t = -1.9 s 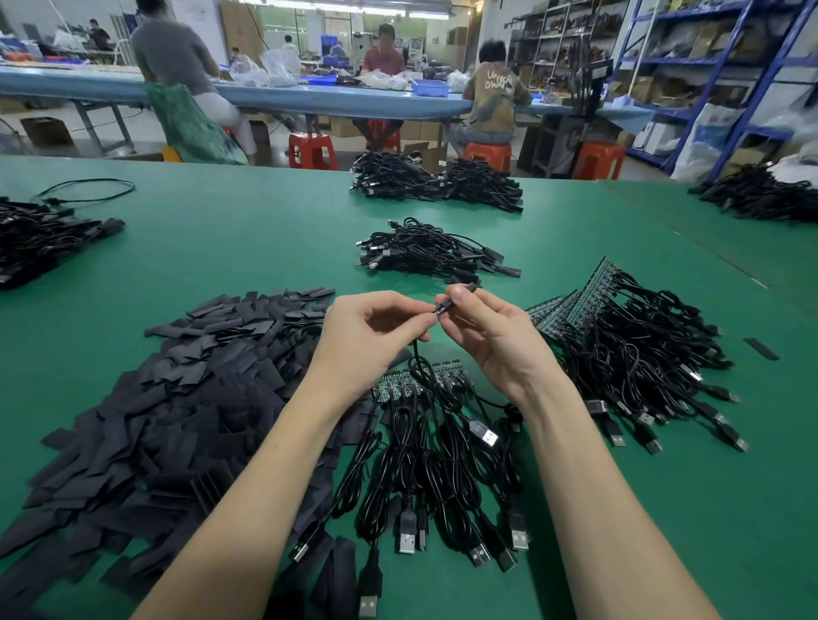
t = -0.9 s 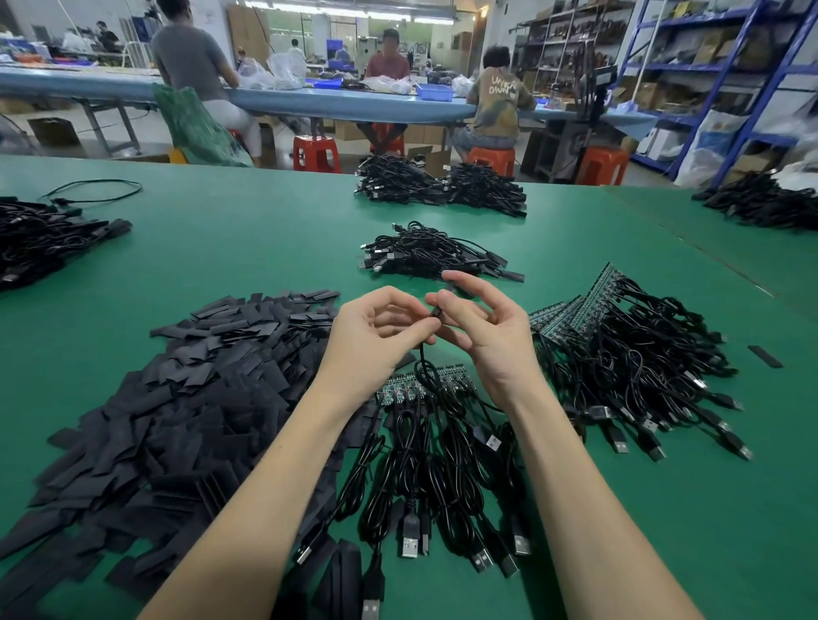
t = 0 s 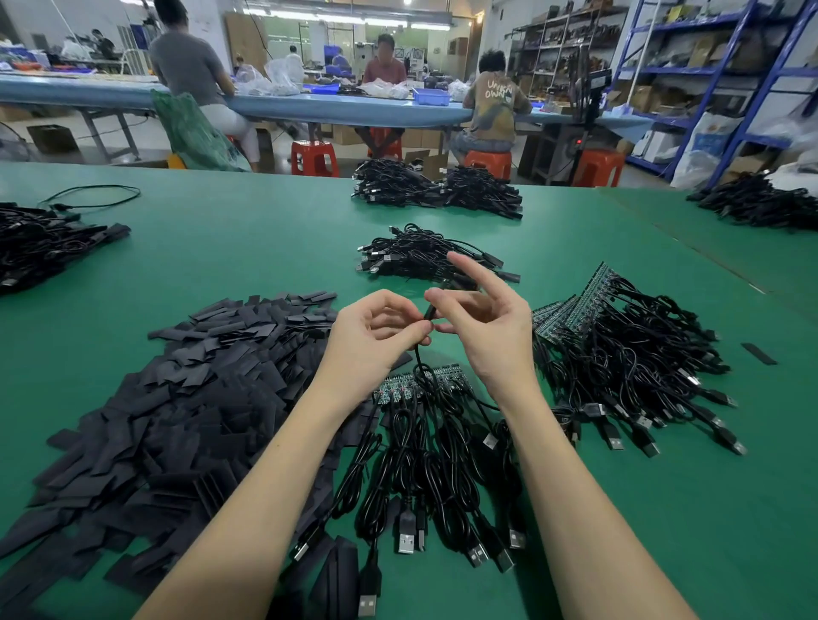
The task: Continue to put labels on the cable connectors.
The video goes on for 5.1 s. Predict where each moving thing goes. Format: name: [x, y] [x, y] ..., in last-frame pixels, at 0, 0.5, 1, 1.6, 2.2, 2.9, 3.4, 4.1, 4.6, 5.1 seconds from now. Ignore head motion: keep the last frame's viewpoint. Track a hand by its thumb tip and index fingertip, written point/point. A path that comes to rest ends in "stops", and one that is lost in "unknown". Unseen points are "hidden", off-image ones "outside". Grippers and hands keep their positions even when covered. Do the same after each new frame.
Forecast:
coiled black USB cable: [433, 387] [449, 350] [473, 307] [434, 279] hidden hidden hidden hidden hidden hidden
coiled black USB cable: hidden hidden hidden hidden [499, 448] [494, 449] [495, 442] [479, 411] [474, 411] [476, 438]
flat black label sleeve: [432, 309] [476, 284] [543, 267] hidden hidden hidden hidden hidden hidden hidden
left hand: [428, 328]/[417, 320] [464, 362]/[440, 336] [471, 328]/[466, 311] [430, 300]/[424, 288] [436, 328]/[435, 333] [445, 348]/[440, 344] [443, 347]/[441, 334] [451, 330]/[445, 325] [444, 339]/[435, 338] [432, 342]/[433, 328]
right hand: [431, 294]/[445, 260] [482, 274]/[484, 261] [533, 270]/[530, 272] [492, 303]/[491, 302] [452, 351]/[453, 355] [438, 343]/[433, 343] [462, 321]/[463, 311] [442, 308]/[444, 309] [394, 305]/[389, 306] [360, 323]/[366, 311]

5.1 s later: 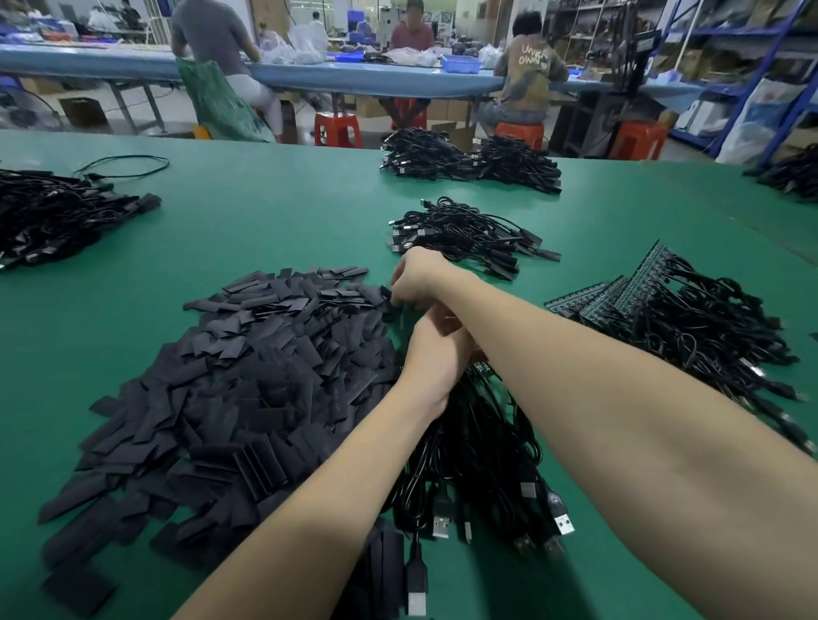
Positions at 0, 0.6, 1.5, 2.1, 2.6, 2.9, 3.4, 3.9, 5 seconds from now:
coiled black USB cable: [518, 422] [505, 404] [499, 397] [498, 396] [498, 394] [498, 393] [484, 403] [476, 404] [472, 402]
flat black label sleeve: [389, 295] [480, 276] [519, 288] [522, 273] [526, 274] [527, 278] [531, 283] [527, 294] [521, 295]
left hand: [474, 321]/[476, 306] [482, 314]/[479, 313] [486, 313]/[487, 310] [486, 313]/[490, 310] [490, 313]/[495, 310] [493, 315]/[496, 313] [489, 318]/[493, 318] [478, 326]/[483, 322] [473, 323]/[477, 321]
right hand: [395, 299]/[400, 286] [480, 280]/[492, 272] [495, 302]/[494, 290] [529, 267]/[513, 264] [519, 278]/[511, 270] [521, 281]/[513, 273] [526, 289]/[510, 272] [524, 299]/[508, 285] [517, 303]/[504, 286]

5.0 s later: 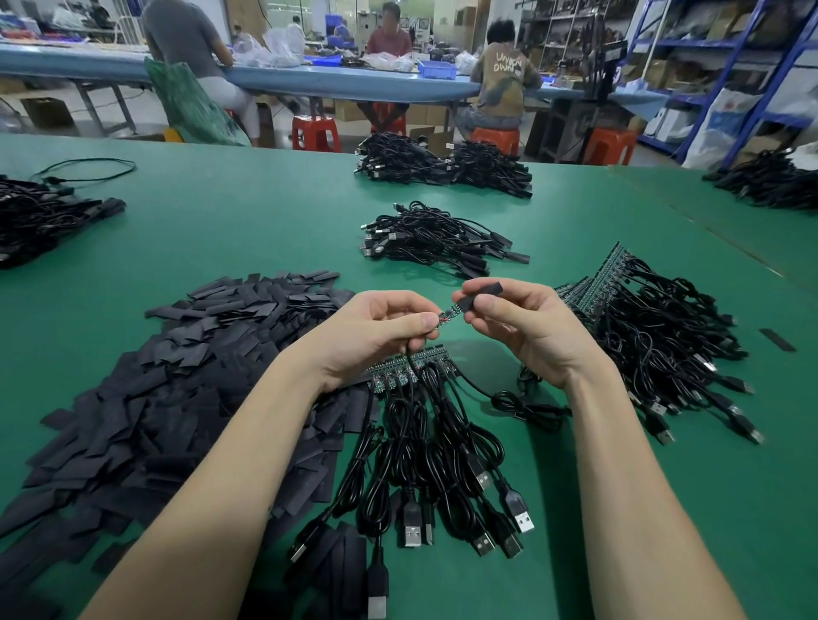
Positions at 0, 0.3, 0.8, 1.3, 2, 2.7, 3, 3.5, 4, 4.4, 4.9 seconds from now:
coiled black USB cable: [437, 403] [437, 401] [446, 392] [443, 399] [443, 399] [444, 392] [442, 389] stops
flat black label sleeve: [479, 297] [465, 303] [465, 293] [462, 300] [452, 307] [438, 305] stops
left hand: [435, 324]/[441, 323] [439, 322]/[442, 319] [439, 322]/[435, 319] [436, 334]/[435, 328] [440, 338]/[439, 332] [436, 332]/[426, 323] stops
right hand: [478, 304]/[465, 288] [465, 309]/[452, 294] [461, 289]/[451, 286] [458, 301]/[450, 294] [451, 305]/[441, 302] [440, 303]/[433, 288] [432, 299]/[429, 283] [434, 303]/[431, 279] stops

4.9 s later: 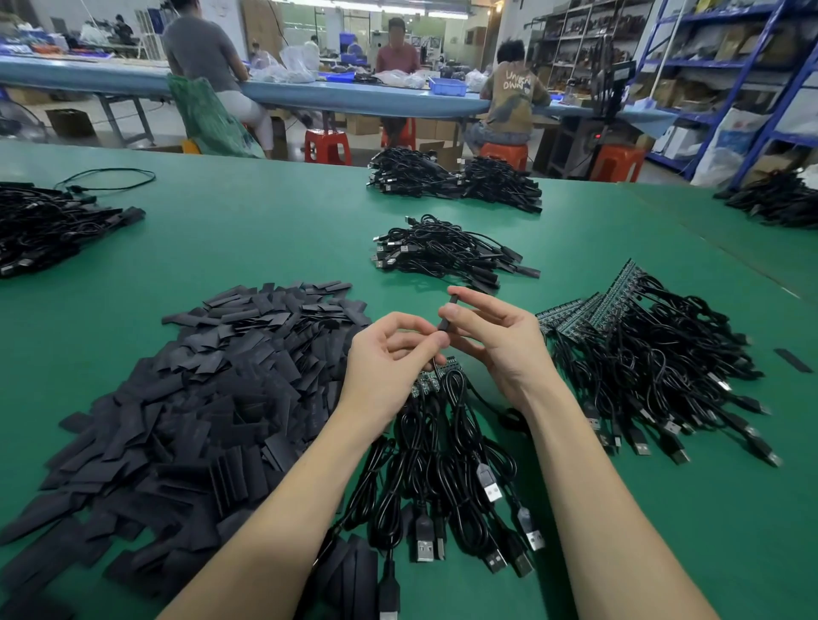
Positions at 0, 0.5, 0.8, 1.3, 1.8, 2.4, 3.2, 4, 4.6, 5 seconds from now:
coiled black USB cable: [454, 399] [465, 372] [474, 329] [440, 273] [449, 276] hidden hidden hidden hidden hidden
coiled black USB cable: [516, 419] [516, 419] [516, 419] [516, 419] [516, 419] [516, 419] [523, 418] [505, 402] [494, 407] [484, 408]
flat black label sleeve: [449, 313] [470, 288] [522, 262] hidden hidden hidden hidden hidden hidden hidden
left hand: [445, 339]/[434, 334] [465, 327]/[451, 330] [496, 323]/[496, 323] [439, 285]/[445, 270] [437, 282]/[433, 273] [436, 318]/[434, 319] [449, 341]/[446, 340] [458, 314]/[458, 311] [459, 337]/[446, 330] unknown
right hand: [444, 313]/[445, 291] [466, 288]/[471, 266] [524, 258]/[532, 250] [505, 289]/[502, 290] [494, 293]/[488, 295] [453, 333]/[454, 344] [449, 338]/[443, 334] [453, 296]/[458, 295] [430, 287]/[426, 292] [356, 307]/[374, 310]

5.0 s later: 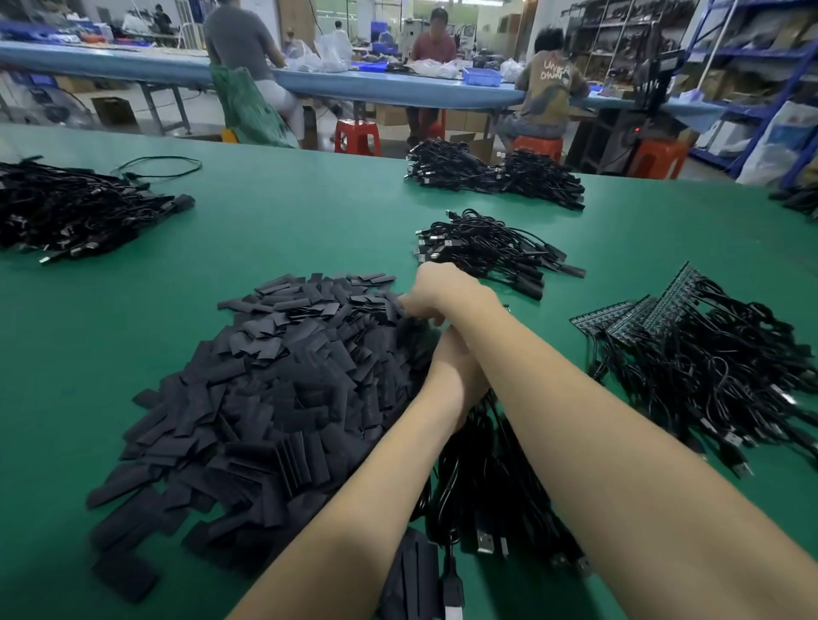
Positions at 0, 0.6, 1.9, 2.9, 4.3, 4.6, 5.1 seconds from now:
coiled black USB cable: [534, 407] [518, 408] [518, 410] [509, 403] [507, 396] stops
flat black label sleeve: [400, 307] [438, 297] [523, 287] [531, 304] [506, 299] stops
right hand: [406, 300]/[423, 304] [436, 283]/[437, 296] [515, 296]/[510, 282] [521, 310]/[517, 301] [505, 294]/[509, 272] stops

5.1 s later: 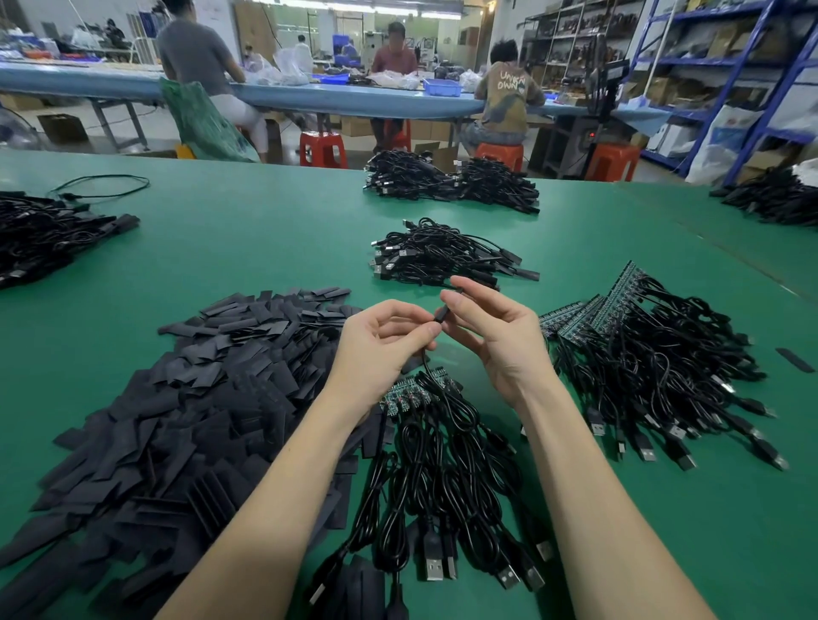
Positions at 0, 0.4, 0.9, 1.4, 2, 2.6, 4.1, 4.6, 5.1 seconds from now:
coiled black USB cable: [454, 404] [457, 360] [458, 259] [460, 282] hidden hidden hidden hidden hidden
coiled black USB cable: hidden hidden hidden [494, 467] [494, 467] [487, 436] [468, 412] [461, 407] [454, 402]
circuit board strip with attached black USB cables: [427, 478] [427, 478] [427, 478] [427, 478] [427, 478] [423, 439] [423, 462] stops
flat black label sleeve: [446, 308] [488, 276] hidden hidden hidden hidden hidden hidden hidden
flat black label sleeve: hidden hidden hidden hidden hidden hidden hidden [359, 347] [415, 283]
left hand: [441, 329]/[434, 321] [472, 360]/[463, 334] [448, 258]/[452, 250] [464, 293]/[449, 284] [450, 307]/[446, 311] [448, 321]/[440, 321] [460, 332]/[454, 325] unknown
right hand: [446, 301]/[447, 283] [487, 269]/[496, 256] [507, 304]/[505, 301] [474, 309]/[470, 310] [438, 353]/[448, 359] [437, 336]/[433, 330] [450, 286]/[451, 283] [354, 346]/[368, 326] [418, 279]/[431, 284]

